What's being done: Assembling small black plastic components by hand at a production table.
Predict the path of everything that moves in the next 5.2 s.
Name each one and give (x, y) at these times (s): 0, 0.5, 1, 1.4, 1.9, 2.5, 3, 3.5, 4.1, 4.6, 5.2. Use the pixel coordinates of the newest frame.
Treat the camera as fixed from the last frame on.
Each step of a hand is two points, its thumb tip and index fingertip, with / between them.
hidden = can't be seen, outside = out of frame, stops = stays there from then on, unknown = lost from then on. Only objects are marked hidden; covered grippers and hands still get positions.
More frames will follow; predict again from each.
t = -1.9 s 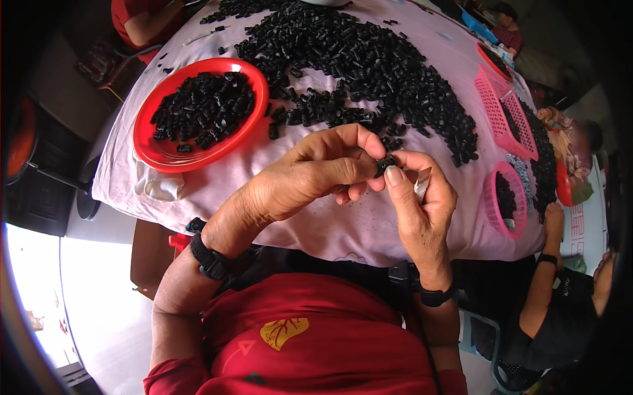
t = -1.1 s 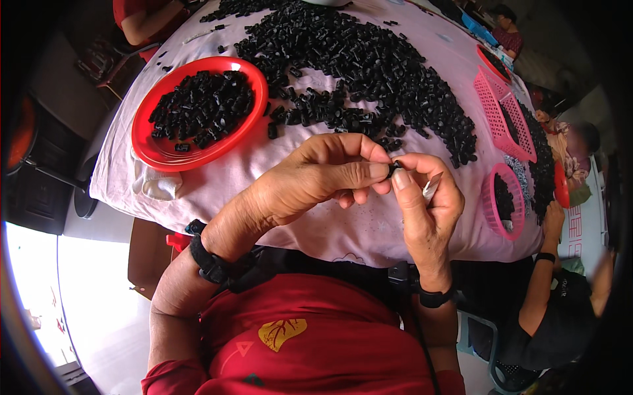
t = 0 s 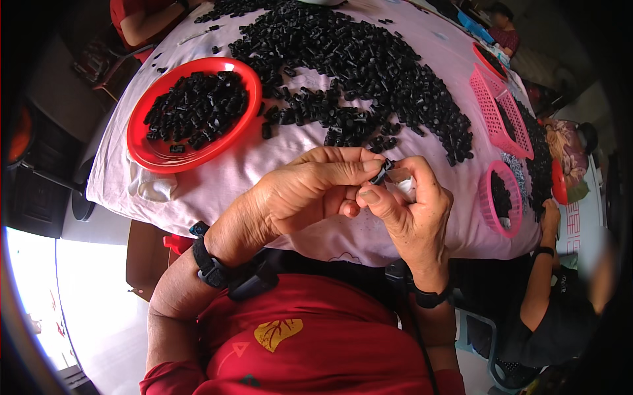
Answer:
small blade with white wrapped handle: (403, 187) (401, 184) (401, 185) (399, 185) (398, 184) (420, 188) (429, 189) (415, 196) (405, 188) stops
left hand: (371, 163)/(385, 167) (371, 163)/(383, 169) (371, 164)/(384, 167) (369, 164)/(382, 165) (368, 166)/(379, 169) (371, 160)/(380, 171) (372, 149)/(389, 153) (367, 152)/(385, 155) (377, 164)/(395, 169) stops
right hand: (361, 192)/(393, 179) (358, 189)/(393, 179) (357, 190)/(395, 184) (356, 187)/(398, 185) (359, 186)/(393, 188) (390, 176)/(403, 165) (397, 167)/(403, 164) (379, 180)/(392, 175) (359, 200)/(397, 184) (356, 201)/(399, 189) (355, 200)/(395, 185)

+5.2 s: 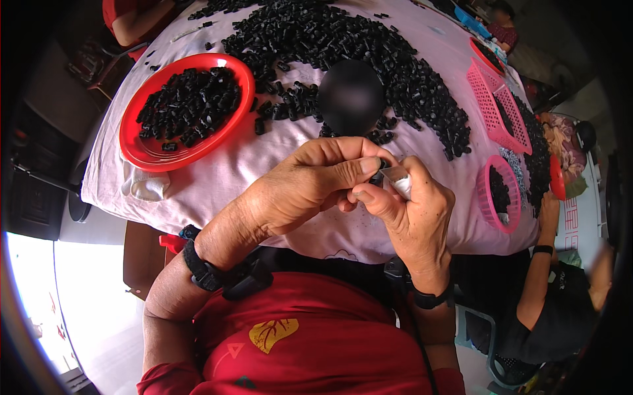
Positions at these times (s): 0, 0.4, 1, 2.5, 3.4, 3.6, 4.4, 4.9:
small blade with white wrapped handle: (399, 183) (398, 183) (396, 183) (399, 185) (432, 189) (430, 190) (432, 185) (419, 189)
small black plastic component: (259, 126) (259, 126) (259, 126) (259, 126) (259, 126) (259, 126) (259, 126) (292, 134)
left hand: (376, 159)/(395, 166) (377, 161)/(394, 166) (374, 161)/(389, 167) (371, 158)/(388, 169) (373, 166)/(388, 161) (374, 165)/(388, 164) (159, 76)/(180, 68) (272, 130)/(271, 121)
right hand: (351, 196)/(392, 181) (348, 200)/(394, 180) (350, 197)/(390, 179) (350, 198)/(392, 182) (394, 172)/(393, 169) (395, 170)/(393, 168) (397, 164)/(398, 171) (386, 170)/(391, 173)

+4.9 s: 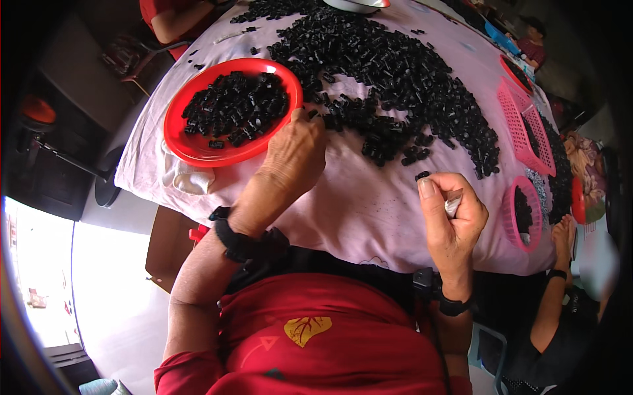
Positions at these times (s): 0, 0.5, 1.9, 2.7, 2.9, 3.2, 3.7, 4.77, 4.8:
small blade with white wrapped handle: (452, 203) (436, 202) (458, 208) (435, 197) stops
small black plastic component: (342, 144) (383, 159) (416, 190) (418, 188) stops
left hand: (318, 138)/(317, 130) (382, 145)/(388, 141) (404, 180)/(417, 181) (409, 178)/(420, 177) (410, 178)/(420, 178) (411, 178)/(420, 179) (413, 177)/(419, 180) (415, 177)/(422, 183) (415, 177)/(423, 183)
right hand: (424, 184)/(428, 187) (409, 186)/(415, 182) (427, 190)/(430, 173) (391, 205)/(428, 189) (394, 206)/(429, 193) (389, 203)/(427, 194) (390, 200)/(428, 193) (390, 204)/(426, 198) (390, 204)/(425, 197)

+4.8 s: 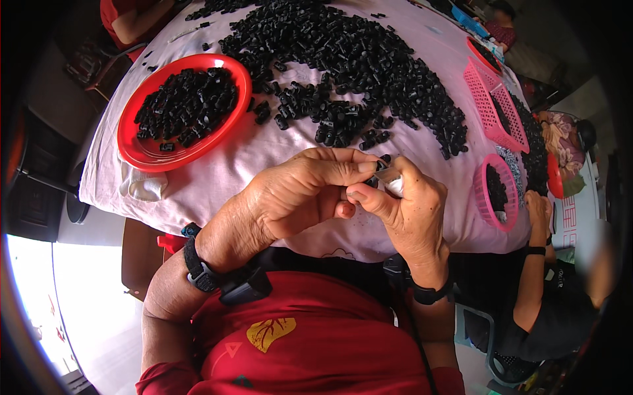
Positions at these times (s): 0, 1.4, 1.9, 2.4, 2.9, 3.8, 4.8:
small blade with white wrapped handle: (393, 183) (418, 194) (426, 193) (424, 191) (429, 191) (419, 189) (404, 186)
small black plastic component: (375, 174) (384, 172) (380, 169) (378, 168) (381, 166) (374, 155) hidden
left hand: (369, 162)/(380, 168) (374, 169)/(380, 181) (362, 169)/(384, 159) (361, 169)/(383, 159) (360, 161)/(379, 152) (350, 142)/(367, 152) (296, 137)/(288, 118)
right hand: (345, 193)/(386, 183) (383, 176)/(384, 157) (388, 173)/(391, 153) (385, 170)/(388, 152) (393, 171)/(396, 154) (386, 167)/(390, 150) (374, 168)/(376, 167)

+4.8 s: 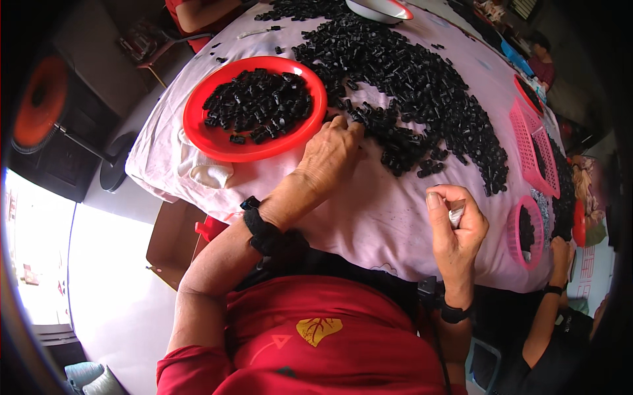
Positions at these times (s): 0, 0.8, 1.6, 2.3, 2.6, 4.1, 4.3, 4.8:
small blade with white wrapped handle: (455, 214) (461, 213) (468, 213) (449, 207) (449, 207) (444, 208) (464, 215) (471, 215)
small black plastic component: hidden (430, 182) (433, 185) (435, 192) (435, 193) (437, 192) (433, 191) (442, 180)
left hand: (360, 155)/(356, 136) (424, 163)/(433, 174) (424, 179)/(435, 186) (428, 185)/(437, 188) (429, 186)/(438, 187) (431, 182)/(441, 191) (426, 178)/(434, 189) (430, 165)/(442, 172)
right hand: (433, 195)/(434, 194) (438, 194)/(443, 184) (443, 195)/(448, 191) (412, 206)/(440, 193) (415, 205)/(441, 194) (408, 205)/(437, 209) (437, 198)/(450, 191) (445, 193)/(454, 185)

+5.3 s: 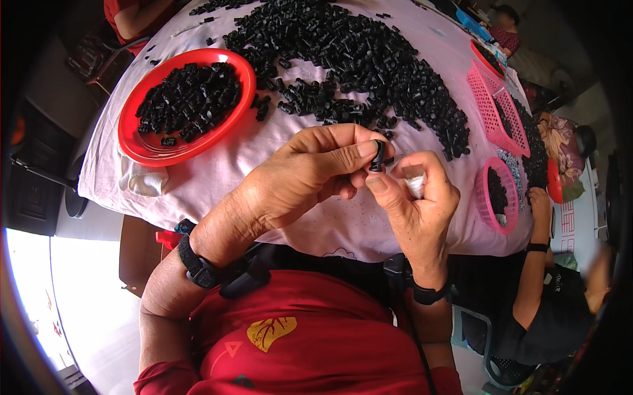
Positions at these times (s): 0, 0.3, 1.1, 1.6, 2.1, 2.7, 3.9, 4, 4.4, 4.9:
small blade with white wrapped handle: (414, 184) (404, 178) (400, 179) (400, 179) (414, 181) (419, 189) (428, 179) (428, 179) (418, 182) (406, 182)
left hand: (370, 143)/(387, 150) (373, 153)/(392, 157) (377, 156)/(393, 162) unknown
right hand: (368, 180)/(399, 171) (359, 190)/(396, 169) (353, 188)/(396, 179) (354, 185)/(396, 181) (372, 176)/(395, 170) (381, 175)/(387, 159) (396, 161)/(397, 157) (395, 161)/(398, 157) (388, 165)/(389, 162) (372, 170)/(385, 155)

